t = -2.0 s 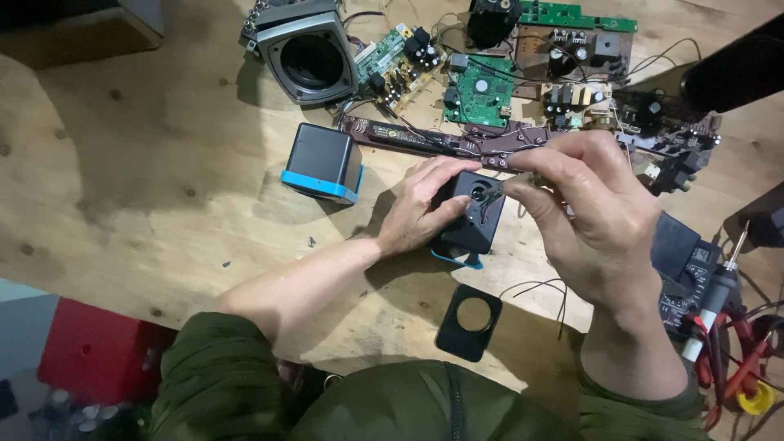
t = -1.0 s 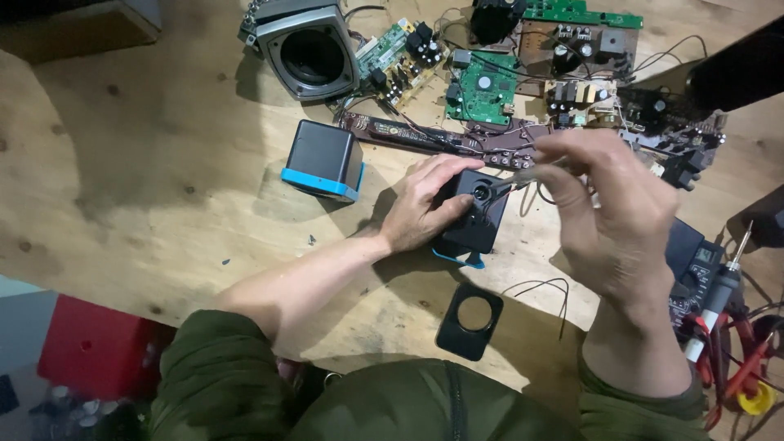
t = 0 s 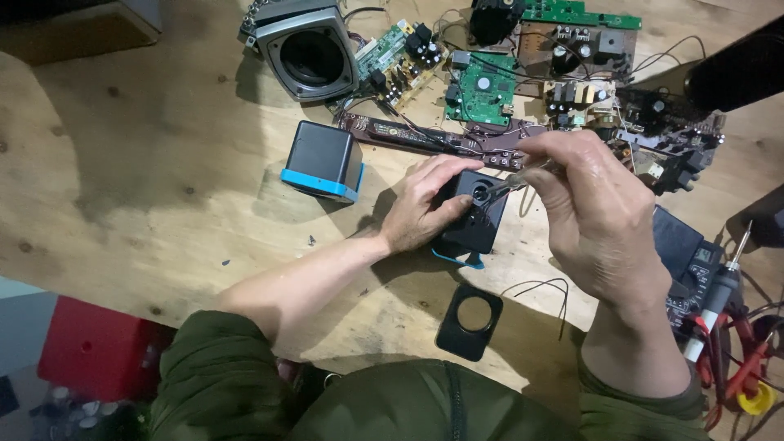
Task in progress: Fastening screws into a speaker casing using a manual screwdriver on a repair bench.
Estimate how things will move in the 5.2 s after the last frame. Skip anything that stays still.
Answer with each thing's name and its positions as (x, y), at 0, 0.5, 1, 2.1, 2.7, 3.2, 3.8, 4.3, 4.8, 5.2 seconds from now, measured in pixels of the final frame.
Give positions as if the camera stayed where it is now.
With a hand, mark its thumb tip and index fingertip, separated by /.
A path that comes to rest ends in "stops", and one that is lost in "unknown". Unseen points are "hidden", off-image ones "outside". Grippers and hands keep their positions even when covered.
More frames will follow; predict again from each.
small manual screwdriver: (517, 181) (514, 183) (514, 188) (510, 193) (518, 199) (509, 197) (515, 197) (509, 205) (503, 197) (521, 183)
right hand: (529, 167)/(523, 147) (521, 173)/(520, 149) (515, 174)/(516, 151) (517, 177)/(508, 140) (524, 199)/(499, 163) (498, 173)/(496, 158) (513, 175)/(513, 156) (503, 187)/(489, 157) (499, 185)/(488, 161) (514, 181)/(519, 154)

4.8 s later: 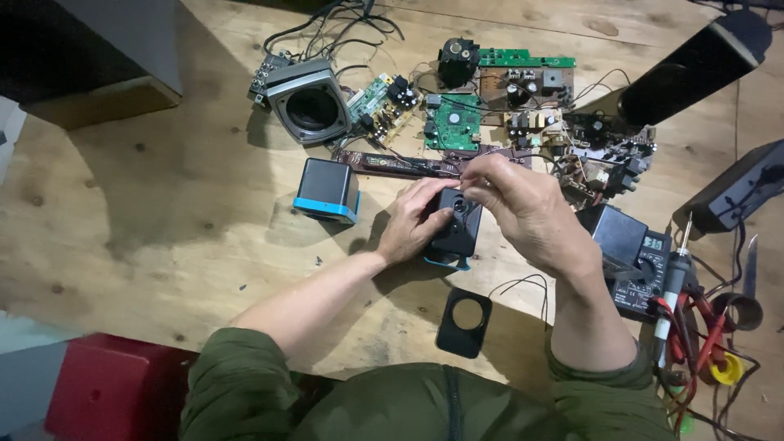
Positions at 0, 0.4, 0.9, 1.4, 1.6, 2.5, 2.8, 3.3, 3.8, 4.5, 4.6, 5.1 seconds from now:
small manual screwdriver: (470, 197) (482, 186) (479, 196) (477, 194) (472, 196) (476, 197) (481, 194) (477, 193) (474, 196) (485, 182) (486, 182) (481, 193)
right hand: (467, 189)/(456, 171) (477, 184)/(477, 164) (480, 185)/(471, 167) (476, 188)/(468, 166) (471, 192)/(461, 169) (476, 188)/(470, 172) (476, 190)/(475, 172) (472, 188)/(467, 168) (471, 190)/(464, 164) (469, 182)/(470, 154) stops

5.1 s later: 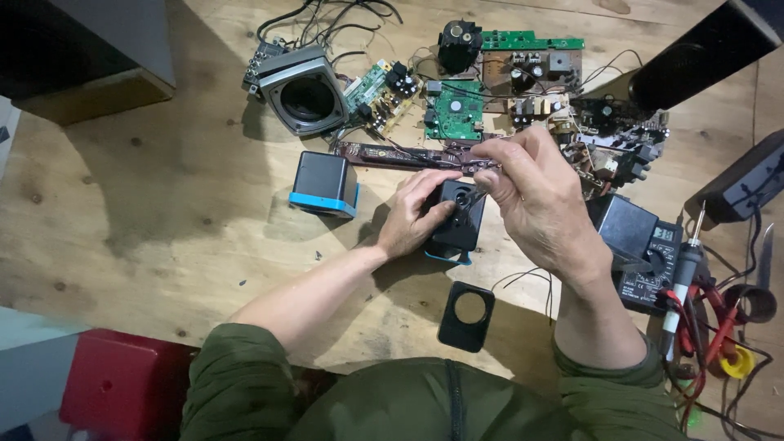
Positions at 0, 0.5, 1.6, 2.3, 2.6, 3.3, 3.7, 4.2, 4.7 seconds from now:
small manual screwdriver: (483, 187) (469, 196) (468, 200) (476, 201) (476, 197) (473, 193) (477, 193) (477, 193) (473, 189)
right hand: (478, 172)/(472, 149) (458, 184)/(462, 164) (455, 186)/(468, 179) (471, 184)/(454, 159) (478, 190)/(457, 159) (465, 173)/(447, 150) (487, 185)/(460, 155) (477, 179)/(457, 152) (476, 182)/(462, 158)

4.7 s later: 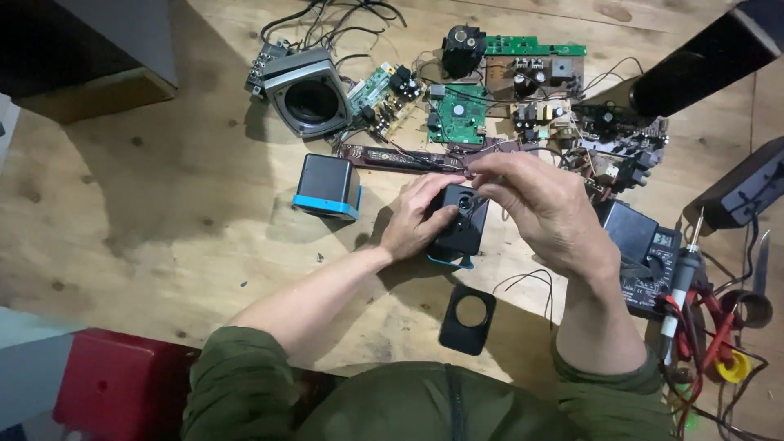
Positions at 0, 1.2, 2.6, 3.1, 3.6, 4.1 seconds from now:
small manual screwdriver: (479, 195) (484, 194) (478, 196) (494, 184) (484, 196) (477, 197)
right hand: (482, 188)/(468, 164) (483, 184)/(473, 155) (476, 182)/(465, 161) (498, 179)/(489, 155) (480, 191)/(472, 167) (478, 190)/(465, 166)

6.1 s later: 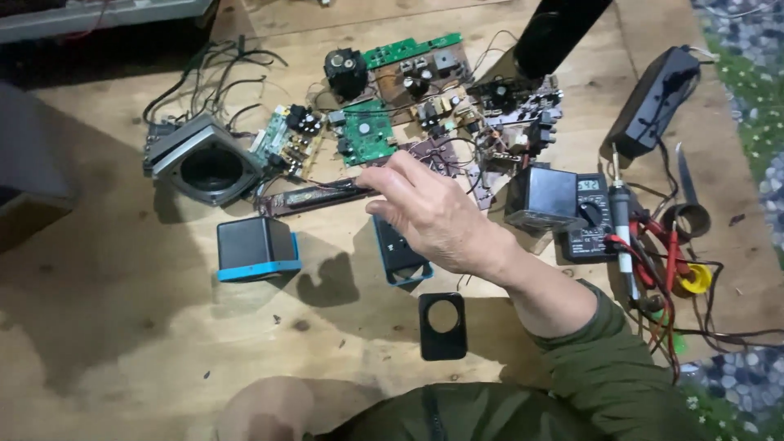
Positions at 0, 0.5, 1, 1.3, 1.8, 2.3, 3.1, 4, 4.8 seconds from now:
small manual screwdriver: hidden hidden (377, 223) (382, 227) (379, 218) (372, 208) (370, 356) hidden (384, 203)
right hand: (371, 206)/(360, 180) (368, 209)/(352, 173) (365, 205)/(330, 171) (375, 216)/(342, 187) (378, 207)/(345, 176) (373, 203)/(335, 171) (396, 403)/(372, 389) (397, 263)/(376, 237) (393, 201)/(371, 178)

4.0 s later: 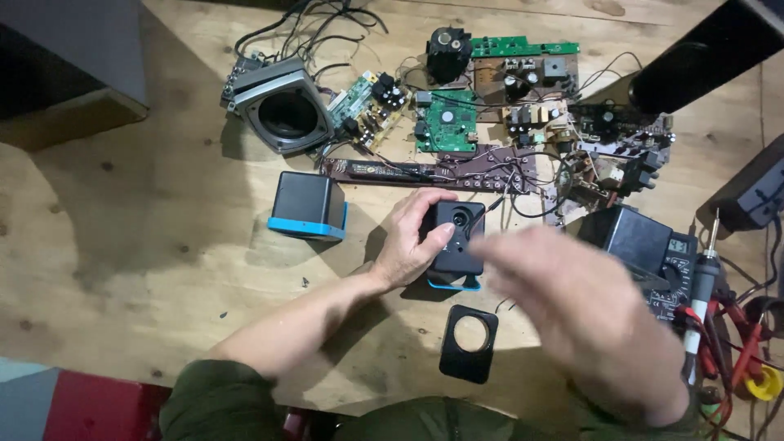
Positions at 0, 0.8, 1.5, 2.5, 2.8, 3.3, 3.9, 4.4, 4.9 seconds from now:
right hand: (489, 287)/(473, 251) (483, 212)/(469, 182) (480, 211)/(465, 183) (460, 192)/(463, 163) (458, 198)/(464, 180) (457, 205)/(459, 171) (472, 209)/(478, 176) (481, 210)/(456, 171) (478, 208)/(472, 175)

